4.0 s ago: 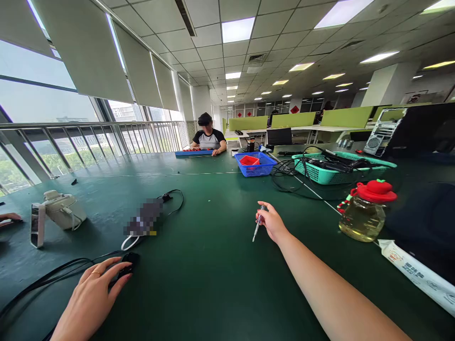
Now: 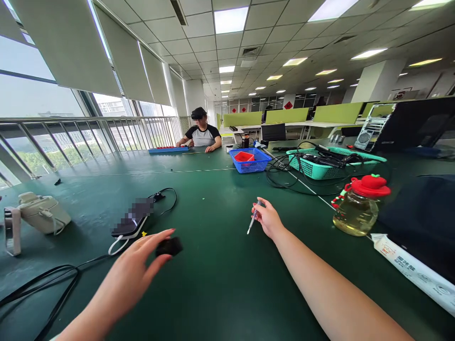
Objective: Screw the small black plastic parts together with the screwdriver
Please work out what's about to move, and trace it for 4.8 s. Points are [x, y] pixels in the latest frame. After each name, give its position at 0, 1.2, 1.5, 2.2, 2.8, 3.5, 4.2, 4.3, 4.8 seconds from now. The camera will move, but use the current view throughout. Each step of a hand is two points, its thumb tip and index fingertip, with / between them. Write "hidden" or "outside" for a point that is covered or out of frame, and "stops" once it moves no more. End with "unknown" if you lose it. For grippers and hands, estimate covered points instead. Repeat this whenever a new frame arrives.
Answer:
silver screwdriver: [254, 216] [253, 207] [252, 206] [249, 203] [251, 204] stops
black plastic housing: [169, 247] [233, 225] [233, 226] [233, 225] [235, 228] stops
left hand: [165, 253]/[168, 231] [235, 231]/[234, 221] [235, 230]/[234, 222] [236, 232]/[234, 223] [238, 234]/[236, 225] stops
right hand: [252, 204]/[256, 199] [254, 199]/[260, 194] [253, 199]/[262, 191] [250, 199]/[256, 183] [250, 197]/[258, 184] [251, 197]/[258, 188] [250, 199]/[256, 191] [251, 198]/[257, 191] [252, 197]/[258, 188]

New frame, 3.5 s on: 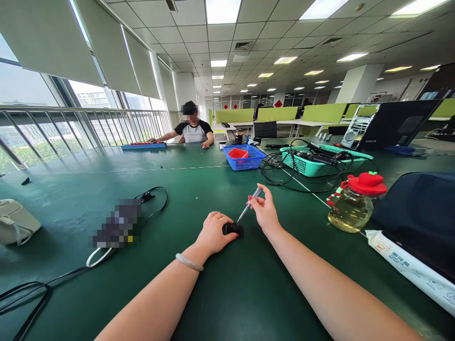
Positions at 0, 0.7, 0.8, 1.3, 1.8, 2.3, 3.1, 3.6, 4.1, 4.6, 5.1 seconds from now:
silver screwdriver: [250, 204] [247, 205] [248, 205] [249, 205] [250, 203] [249, 204] [249, 205] [249, 205] [248, 208] [249, 208] [246, 213]
right hand: [248, 196]/[255, 186] [247, 198]/[252, 189] [248, 197]/[253, 189] [249, 196]/[255, 186] [252, 196]/[256, 183] [250, 195]/[255, 184] [250, 197]/[252, 184] [249, 196]/[254, 186] [248, 197]/[254, 189] [248, 197]/[253, 195] [244, 201]/[245, 199]

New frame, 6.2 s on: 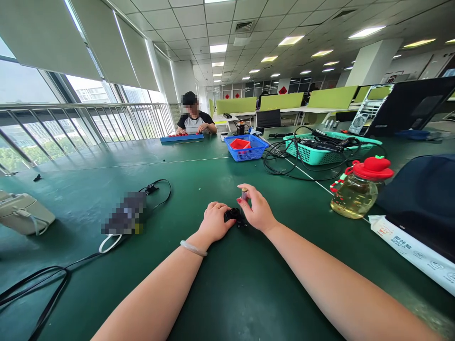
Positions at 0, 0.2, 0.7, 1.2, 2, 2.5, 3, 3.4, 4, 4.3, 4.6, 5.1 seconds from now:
silver screwdriver: [244, 198] [254, 195] [244, 195] [240, 202] [244, 196] [241, 198] [241, 198] [255, 193] [255, 196] [253, 205] [254, 203] [258, 208]
black plastic housing: [232, 215] [233, 215] [233, 215] [233, 216] [233, 215] [235, 215] [237, 214] [234, 214] [235, 213] [240, 221] [241, 223] [199, 256]
left hand: [234, 220]/[232, 211] [235, 221]/[233, 211] [235, 221]/[232, 211] [235, 222]/[232, 212] [234, 221]/[231, 212] [236, 222]/[236, 206] [233, 213]/[240, 206] [216, 212]/[227, 201] [234, 210]/[234, 202] [251, 230]/[248, 214] [249, 230]/[249, 225] [208, 259]/[210, 258]
right hand: [238, 200]/[236, 188] [253, 185]/[257, 180] [243, 193]/[243, 183] [236, 201]/[234, 190] [242, 194]/[242, 187] [238, 198]/[236, 195] [239, 198]/[237, 195] [252, 190]/[252, 187] [253, 188]/[253, 189] [250, 189]/[253, 190] [251, 189]/[254, 189] [257, 193]/[260, 193]

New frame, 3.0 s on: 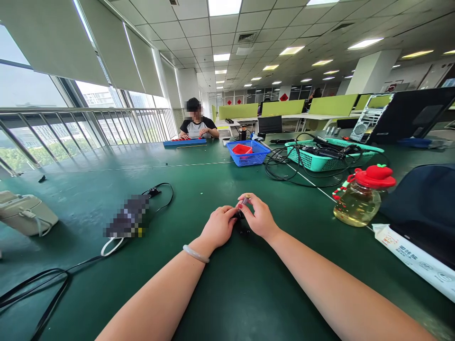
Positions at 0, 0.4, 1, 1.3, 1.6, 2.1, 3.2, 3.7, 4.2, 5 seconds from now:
silver screwdriver: [242, 204] [257, 199] [257, 201] [254, 210] [256, 209] [260, 213] stops
black plastic housing: [238, 219] [235, 219] [237, 218] [242, 226] [242, 229] [200, 261] [116, 256] [115, 259] [116, 260] [109, 269]
left hand: [235, 218]/[241, 211] [217, 217]/[229, 206] [235, 216]/[235, 207] [252, 236]/[250, 220] [251, 236]/[250, 231] [209, 265]/[211, 264] [113, 246]/[118, 242] [111, 248]/[112, 250] [114, 249]/[113, 257] [96, 280]/[96, 277]
right hand: [241, 203]/[239, 200] [254, 195]/[254, 192] [254, 193]/[255, 194] [252, 194]/[255, 195] [252, 194]/[255, 194] [259, 198]/[261, 198] stops

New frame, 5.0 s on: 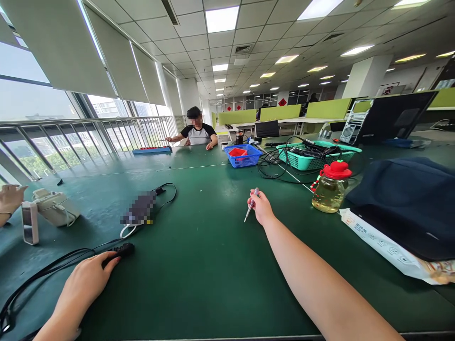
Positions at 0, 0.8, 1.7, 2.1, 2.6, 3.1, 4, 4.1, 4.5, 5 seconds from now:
silver screwdriver: [251, 206] [251, 205] [250, 204] [250, 204] [248, 202] [244, 200] [239, 201] [239, 201] [240, 201] [241, 207]
black plastic housing: [126, 249] [128, 249] [129, 241] [135, 246] [233, 207] [229, 211] stops
left hand: [118, 255]/[116, 255] [105, 268]/[110, 258] [130, 243]/[131, 232] [139, 247]/[141, 238] [232, 212]/[233, 206] [233, 217]/[233, 203] [230, 215]/[230, 208] stops
right hand: [248, 192]/[251, 191] [248, 191]/[250, 191] [248, 191]/[250, 191] [247, 191]/[250, 190] [247, 191]/[252, 193] [243, 191]/[249, 193] [232, 199]/[235, 203] [233, 198]/[237, 204] [236, 195]/[238, 203] [233, 197]/[239, 213]

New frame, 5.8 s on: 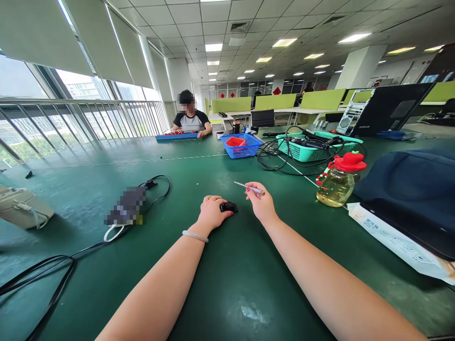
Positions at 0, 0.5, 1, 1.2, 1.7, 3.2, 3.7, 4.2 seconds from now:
right hand: [245, 187]/[245, 188] [251, 184]/[252, 190] [250, 185]/[251, 190] [250, 185]/[252, 190] [249, 186]/[252, 192] [251, 187]/[257, 179] [252, 184]/[257, 176] [251, 183]/[253, 171]

